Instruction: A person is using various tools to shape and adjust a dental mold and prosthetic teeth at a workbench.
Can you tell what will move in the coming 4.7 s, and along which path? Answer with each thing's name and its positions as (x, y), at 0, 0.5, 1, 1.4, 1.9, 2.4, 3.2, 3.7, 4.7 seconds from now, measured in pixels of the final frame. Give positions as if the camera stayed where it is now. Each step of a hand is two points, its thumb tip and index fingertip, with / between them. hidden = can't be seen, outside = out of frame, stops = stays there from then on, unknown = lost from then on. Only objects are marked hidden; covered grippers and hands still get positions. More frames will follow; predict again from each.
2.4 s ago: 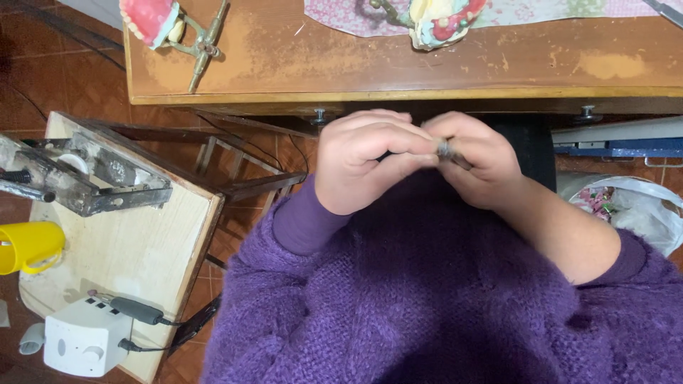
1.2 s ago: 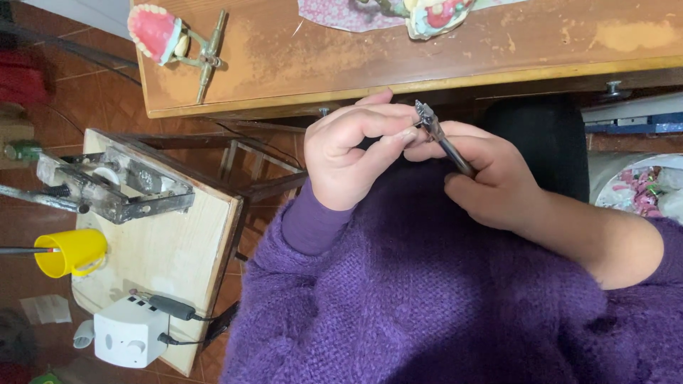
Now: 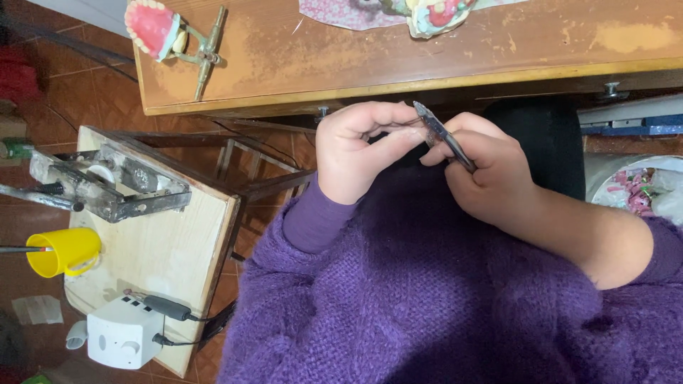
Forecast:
steel pliers: (444, 135) (445, 156) (445, 152) (440, 140) (435, 138) (477, 90) (591, 25) (591, 20) (634, 8)
small wire clasp: hidden hidden (417, 132) (422, 133) (428, 134) (435, 136) hidden hidden hidden
left hand: (422, 135)/(416, 115) (421, 141)/(426, 128) (424, 139)/(423, 126) (413, 119)/(413, 119) (412, 115)/(412, 119) (423, 132)/(425, 129) (442, 40)/(433, 43) (443, 11)/(430, 16) outside/(415, 2)
right hand: (453, 154)/(425, 158) (445, 167)/(431, 183) (441, 168)/(430, 186) (440, 156)/(423, 170) (433, 146)/(415, 156) (446, 143)/(445, 140) (570, 50)/(581, 43) (574, 32)/(608, 36) (463, 28)/(470, 2)

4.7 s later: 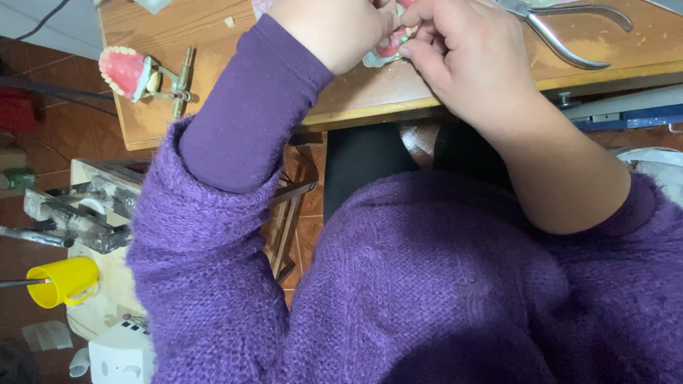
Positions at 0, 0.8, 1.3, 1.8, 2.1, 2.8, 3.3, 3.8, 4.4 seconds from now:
small wire clasp: hidden hidden (406, 67) (425, 131) (441, 148) (403, 163) hidden hidden hidden
wooden drawer: (563, 94) (563, 94) (563, 94) (563, 94) (563, 94) (605, 83) (620, 215) stops
red and black wire cutters: hidden hidden hidden hidden hidden hidden (599, 93) (648, 119) (608, 164)
left hand: (376, 7)/(365, 20) (388, 34)/(378, 31) (393, 52)/(389, 52) (423, 129)/(424, 119) (426, 140)/(426, 142) (400, 157)/(404, 173) (395, 159)/(403, 162) (466, 149)/(469, 153) (576, 148)/(579, 143)
right hand: (409, 42)/(409, 19) (407, 47)/(408, 24) (413, 77)/(423, 68) (429, 125)/(437, 133) (466, 136)/(473, 166) (562, 108)/(580, 73) (600, 170)/(613, 172) (660, 150)/(679, 141) (594, 224)/(557, 183)

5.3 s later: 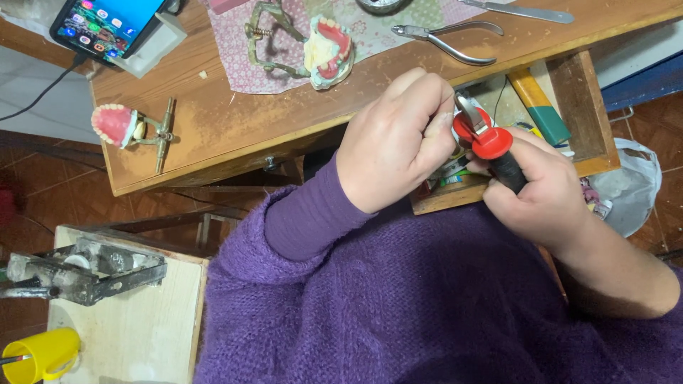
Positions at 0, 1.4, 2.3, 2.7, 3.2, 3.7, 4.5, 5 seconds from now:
steel pliers: (446, 39) (446, 39) (434, 68) (403, 137) (366, 155) (361, 161) (362, 148) (353, 151)
small wire clasp: hidden hidden (332, 172) (344, 149) (357, 153) hidden hidden hidden
red and black wire cutters: (487, 139) (497, 125) hidden hidden hidden hidden hidden hidden
left hand: (448, 114)/(444, 112) (368, 137)/(368, 140) (325, 176)/(330, 179) (337, 153)/(341, 158) (337, 156)/(335, 169) (334, 160)/(331, 175) (357, 162)/(349, 143) (341, 146)/(347, 144)
right hand: (499, 185)/(478, 160) (510, 173)/(509, 117) (465, 88)/(467, 66) (423, 138)/(416, 144) (385, 150)/(364, 154) (379, 153)/(371, 165) (376, 140)/(377, 157) (383, 141)/(382, 158)

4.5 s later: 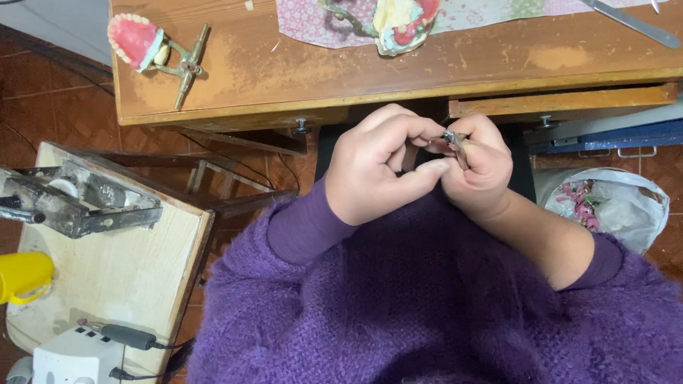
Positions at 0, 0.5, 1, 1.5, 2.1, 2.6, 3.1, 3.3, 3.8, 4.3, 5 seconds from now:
steel pliers: (457, 146) (446, 147) (448, 148) (463, 164) (494, 183) (647, 58) outside outside outside stops
small wire clasp: hidden hidden hidden hidden hidden (449, 117) (357, 26) (363, 12) hidden hidden (387, 9)
lower denture model on brass articulator: (393, 21) (393, 21) (393, 21) (393, 21) (393, 21) (393, 21) (393, 21) (393, 21) (393, 21) (397, 10) outside
left hand: (440, 159)/(440, 135) (423, 134)/(431, 134) (416, 128)/(427, 132) (428, 144)/(438, 150) (444, 166)/(446, 175) (439, 118)/(441, 114) (353, 31)/(354, 19) (357, 25)/(358, 16) (350, 23)/(350, 12) (357, 19)/(349, 18) (380, 14)/(378, 2)
right hand: (444, 134)/(438, 153) (449, 136)/(444, 155) (448, 147)/(430, 157) (441, 179)/(443, 198) (455, 217)/(472, 225) (542, 143)/(525, 127) outside outside outside outside outside

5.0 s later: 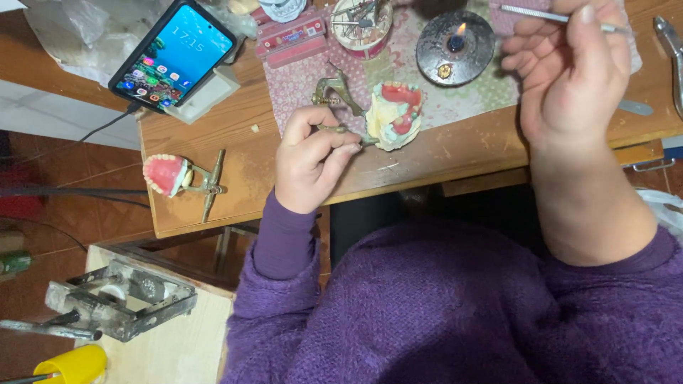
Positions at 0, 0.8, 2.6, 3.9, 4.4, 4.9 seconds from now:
metal wax spatula: (555, 17) (551, 21) hidden (444, 172) (563, 47) (588, 40)
right hand: (588, 11)/(564, 3) (578, 12)/(550, 19) unknown

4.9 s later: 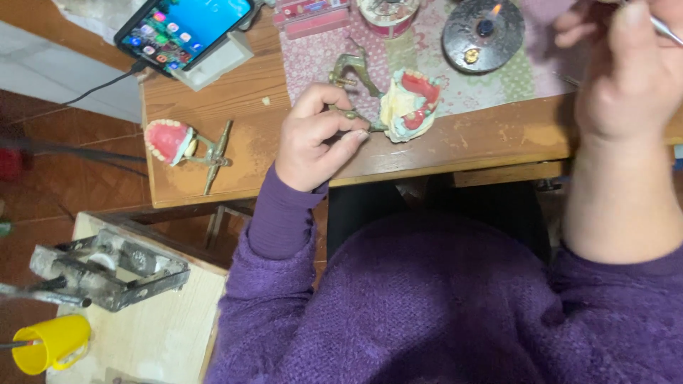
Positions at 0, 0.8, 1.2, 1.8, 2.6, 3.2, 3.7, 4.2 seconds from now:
small wire clasp: hidden hidden hidden (426, 115) (423, 179) (425, 124) (423, 122) hidden
lower denture model on brass articulator: (395, 103) (394, 108) (400, 90) stops
metal wax spatula: (646, 16) (559, 62) (570, 72) stops
left hand: (365, 133)/(364, 126) (358, 141)/(356, 137) (408, 145)/(417, 136) (406, 140)/(419, 125) (419, 177)/(418, 173) (411, 136)/(410, 100) (416, 127)/(420, 107) (422, 120)/(418, 109)
right hand: (628, 11)/outside (576, 65)/(580, 50) (441, 134)/(450, 118) (456, 108)/(462, 91) (433, 175)/(423, 176) (436, 127)/(442, 126) (435, 123)/(442, 129) (445, 119)/(450, 88)

